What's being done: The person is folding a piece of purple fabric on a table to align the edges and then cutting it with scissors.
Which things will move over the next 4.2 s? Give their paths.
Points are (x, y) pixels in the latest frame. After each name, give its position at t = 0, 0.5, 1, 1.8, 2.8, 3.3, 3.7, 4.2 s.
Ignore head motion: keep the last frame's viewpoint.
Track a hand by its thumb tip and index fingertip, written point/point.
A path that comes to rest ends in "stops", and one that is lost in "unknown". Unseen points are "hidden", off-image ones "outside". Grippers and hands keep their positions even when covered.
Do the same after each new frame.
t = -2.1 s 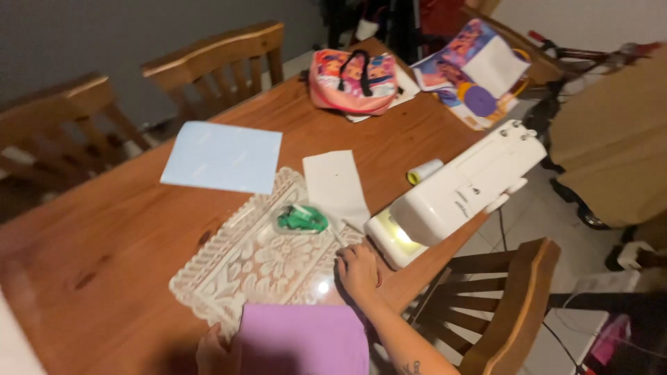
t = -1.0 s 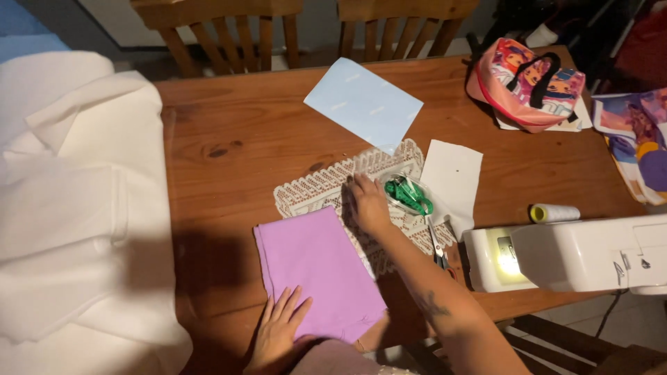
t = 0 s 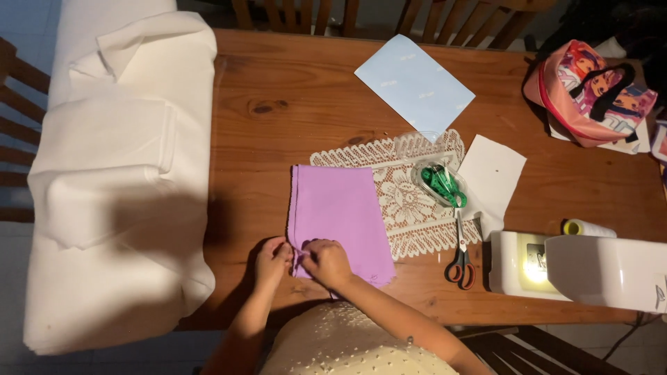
left hand: (287, 245)/(285, 239) (293, 231)/(289, 235) (297, 237)/(289, 224) (308, 261)/(296, 257) (306, 293)/(296, 296) (288, 293)/(286, 293) (304, 273)/(305, 259) (313, 254)/(314, 251)
right hand: (302, 257)/(305, 254) (319, 256)/(318, 245) (319, 258)/(319, 250) (335, 249)/(328, 238) (338, 246)/(335, 239) (333, 234)/(332, 245) (328, 242)/(327, 250) (324, 246)/(323, 251)

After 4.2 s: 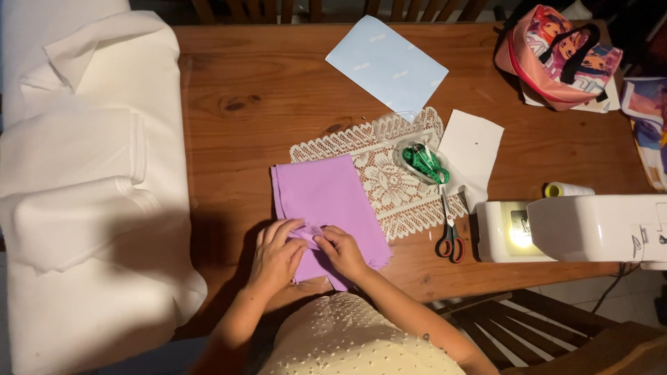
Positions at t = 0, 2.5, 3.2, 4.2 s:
purple fabric piece: (328, 214) (587, 29) (470, 292) (316, 252)
purple fabric piece: hidden (202, 192) (216, 282) (178, 225)
left hand: (304, 248)/(305, 245) (64, 90)/(87, 72) (288, 184)/(288, 125) (265, 167)/(290, 158)

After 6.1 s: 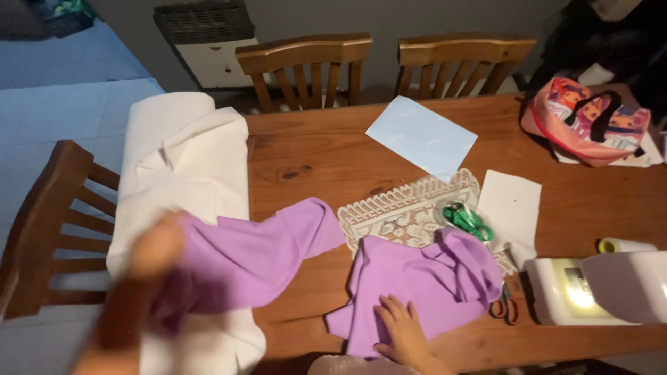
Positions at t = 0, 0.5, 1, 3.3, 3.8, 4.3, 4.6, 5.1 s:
purple fabric piece: (417, 286) (402, 295) (397, 297) hidden (334, 303) (344, 265) (370, 257) (368, 203)
purple fabric piece: (240, 260) (210, 220) (183, 182) stops
right hand: (375, 350)/(376, 306) (387, 310)/(391, 303) (471, 298)/(473, 302) (451, 264)/(432, 281) (453, 234)/(443, 238) (508, 163)/(500, 171) (553, 131)/(549, 131) (574, 121)/(586, 87)

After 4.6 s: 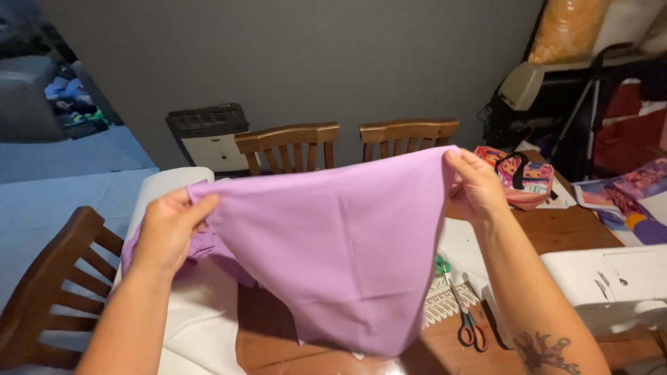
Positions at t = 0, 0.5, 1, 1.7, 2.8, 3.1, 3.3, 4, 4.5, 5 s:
purple fabric piece: (339, 250) (334, 209) (326, 182) (314, 258) (333, 319) (324, 324) (318, 320) (330, 313) (326, 309) (332, 312)
left hand: (217, 199)/(215, 193) (220, 156)/(216, 134) (233, 123)/(233, 118) (250, 310)/(254, 304) (304, 373)/(296, 346) outside (276, 304)/(274, 294) (293, 263)/(290, 261) (277, 264)/(272, 254) (281, 269)/(277, 262)
right hand: (448, 155)/(448, 157) (452, 144)/(456, 127) (422, 119)/(424, 113) (419, 319)/(421, 313) (362, 356)/(360, 330) (359, 357)/(361, 345) (371, 273)/(373, 269) (384, 250)/(386, 246) (342, 297)/(345, 283) (371, 266)/(376, 259)

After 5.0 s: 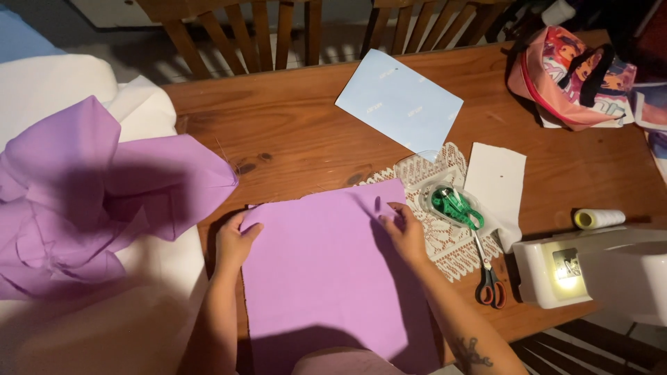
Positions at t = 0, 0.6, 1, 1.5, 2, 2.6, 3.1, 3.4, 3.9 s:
purple fabric piece: (333, 276) (337, 272) (343, 283) (344, 286) (344, 288) (363, 307) (441, 362) outside outside
left hand: (261, 225)/(253, 213) (258, 210)/(251, 207) (289, 235)/(287, 231) (297, 244)/(291, 236) (296, 251)/(275, 241) (306, 321)/(289, 338) outside outside outside
right hand: (382, 219)/(388, 207) (403, 197)/(405, 196) (292, 232)/(292, 218) (289, 241)/(291, 236) (289, 251)/(294, 243) (354, 246)/(350, 243) outside outside outside

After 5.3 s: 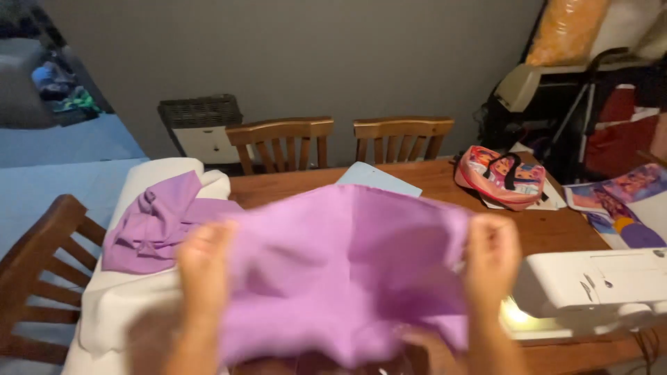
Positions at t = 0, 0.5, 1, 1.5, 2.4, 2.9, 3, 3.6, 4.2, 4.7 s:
purple fabric piece: (344, 271) (367, 277) (356, 301) (333, 325) (319, 329) (340, 338) (341, 336) (348, 298) (337, 275) (349, 258)
left hand: (235, 211)/(231, 212) (347, 278)/(351, 277) (342, 309)/(338, 292) (302, 296)/(312, 287) (217, 316)/(247, 312) (220, 326)/(255, 320) (244, 322)/(255, 321) (256, 282)/(250, 290) (241, 241)/(236, 249) (248, 215)/(251, 223)
right hand: (454, 205)/(452, 212) (353, 281)/(357, 278) (351, 306)/(339, 289) (378, 309)/(373, 286) (412, 330)/(414, 325) (456, 334)/(440, 324) (445, 333)/(444, 319) (458, 285)/(461, 273) (446, 253)/(458, 253) (469, 219)/(469, 214)

